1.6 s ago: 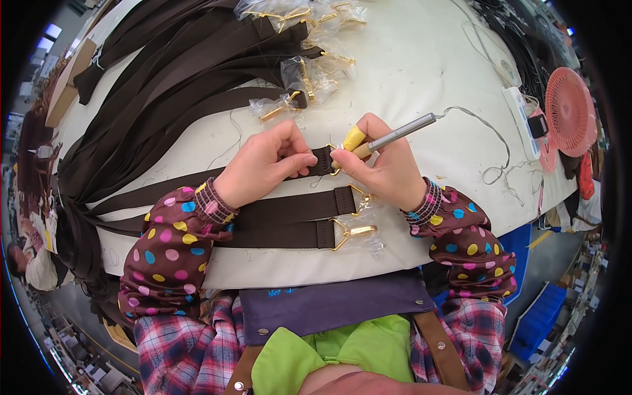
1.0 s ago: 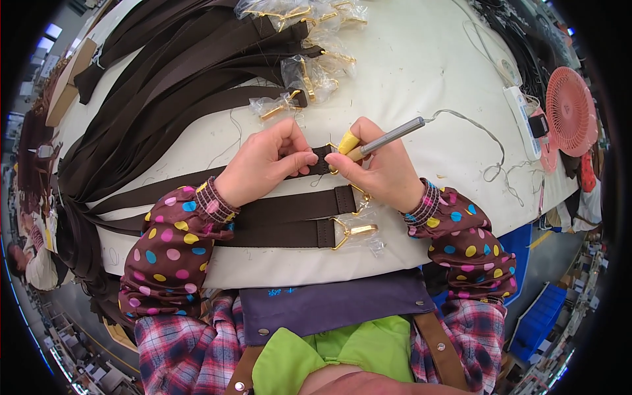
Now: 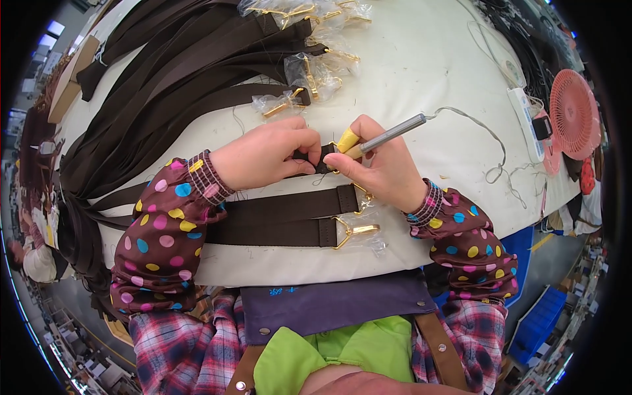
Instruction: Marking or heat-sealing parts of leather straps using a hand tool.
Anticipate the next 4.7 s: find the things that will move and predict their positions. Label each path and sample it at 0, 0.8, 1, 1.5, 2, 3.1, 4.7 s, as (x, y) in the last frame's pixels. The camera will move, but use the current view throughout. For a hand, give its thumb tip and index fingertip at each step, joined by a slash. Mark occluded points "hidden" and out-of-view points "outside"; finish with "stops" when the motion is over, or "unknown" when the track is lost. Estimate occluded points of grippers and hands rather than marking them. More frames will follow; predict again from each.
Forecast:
corded heat-sealing pen tool: (388, 135) (382, 136) (382, 136) (387, 122) (384, 124) (380, 119) (390, 127)
left hand: (307, 170)/(309, 157) (308, 164)/(306, 156) (308, 163)/(306, 155) (310, 142)/(302, 139) unknown
right hand: (326, 161)/(348, 147) (322, 165)/(347, 147) (322, 165)/(347, 147) (327, 139)/(354, 130) (326, 140)/(352, 130) (323, 139)/(344, 132) (332, 146)/(349, 140)

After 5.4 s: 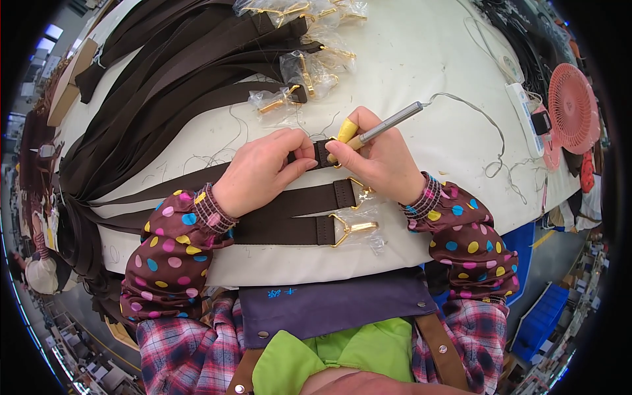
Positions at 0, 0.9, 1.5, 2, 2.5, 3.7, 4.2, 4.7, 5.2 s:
left hand: (309, 165)/(303, 156) (319, 160)/(317, 155) (316, 158)/(315, 147) (317, 142)/(309, 140) (317, 141)/(309, 139) (318, 140)/(310, 135) stops
right hand: (328, 146)/(347, 140) (333, 143)/(351, 140) (331, 144)/(350, 140) (333, 135)/(352, 132) (328, 134)/(347, 129) (333, 128)/(352, 128) (332, 129)/(354, 128) (334, 131)/(349, 129) (334, 129)/(349, 129)

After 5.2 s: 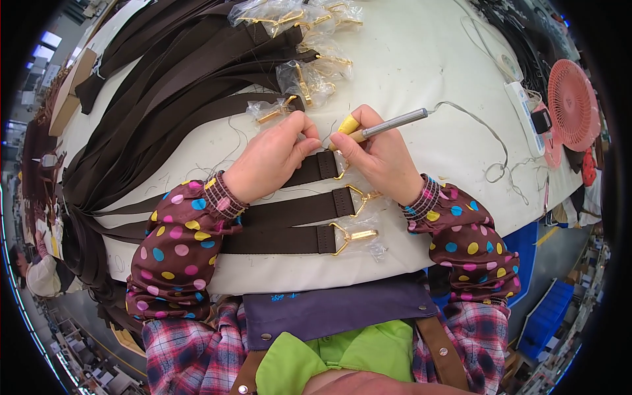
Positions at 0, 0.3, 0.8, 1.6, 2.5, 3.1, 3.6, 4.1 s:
corded heat-sealing pen tool: (387, 124) (382, 168) (394, 208) (338, 164) (397, 154) (400, 132) (398, 139) (390, 138)
dark brown strap with gold clasp: (317, 167) (310, 167) (314, 200) stops
dark brown strap with gold clasp: (249, 100) (249, 100) (249, 97) (282, 154) (321, 169) (315, 166) (320, 165) (322, 163)
left hand: (317, 145)/(306, 141) (303, 173)/(288, 155) (248, 116)/(241, 101) (291, 152)/(281, 149) (327, 184)/(324, 158) (322, 179)/(312, 164) (312, 169)/(306, 163) (312, 167)/(305, 162)
right hand: (333, 137)/(347, 136) (353, 165)/(355, 141) (364, 211)/(362, 193) (316, 169)/(312, 145) (368, 137)/(360, 118) (347, 144)/(359, 140) (343, 156)/(357, 149) (336, 159)/(352, 151)

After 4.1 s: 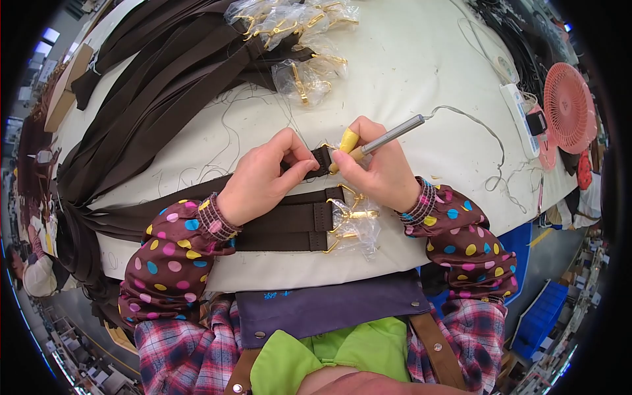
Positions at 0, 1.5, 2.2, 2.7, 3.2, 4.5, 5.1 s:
corded heat-sealing pen tool: (386, 137) (381, 137) (380, 135) (386, 126) (383, 125) (377, 127) (382, 126)
left hand: (307, 165)/(301, 160) (306, 172)/(305, 165) (307, 168)/(306, 161) (302, 150)/(299, 145) (302, 146)/(299, 142) (304, 144)/(297, 137) (296, 145)/(283, 129)
right hand: (332, 157)/(349, 149) (327, 157)/(343, 150) (329, 155)/(343, 149) (332, 142)/(347, 136) (330, 137)/(346, 133) (324, 140)/(342, 135) (328, 138)/(346, 131)

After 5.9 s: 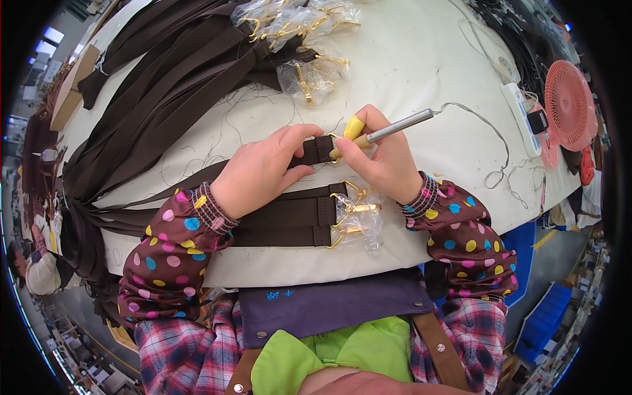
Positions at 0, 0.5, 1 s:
left hand: (307, 170)/(308, 147) (306, 159)/(305, 152) (308, 157)/(306, 151)

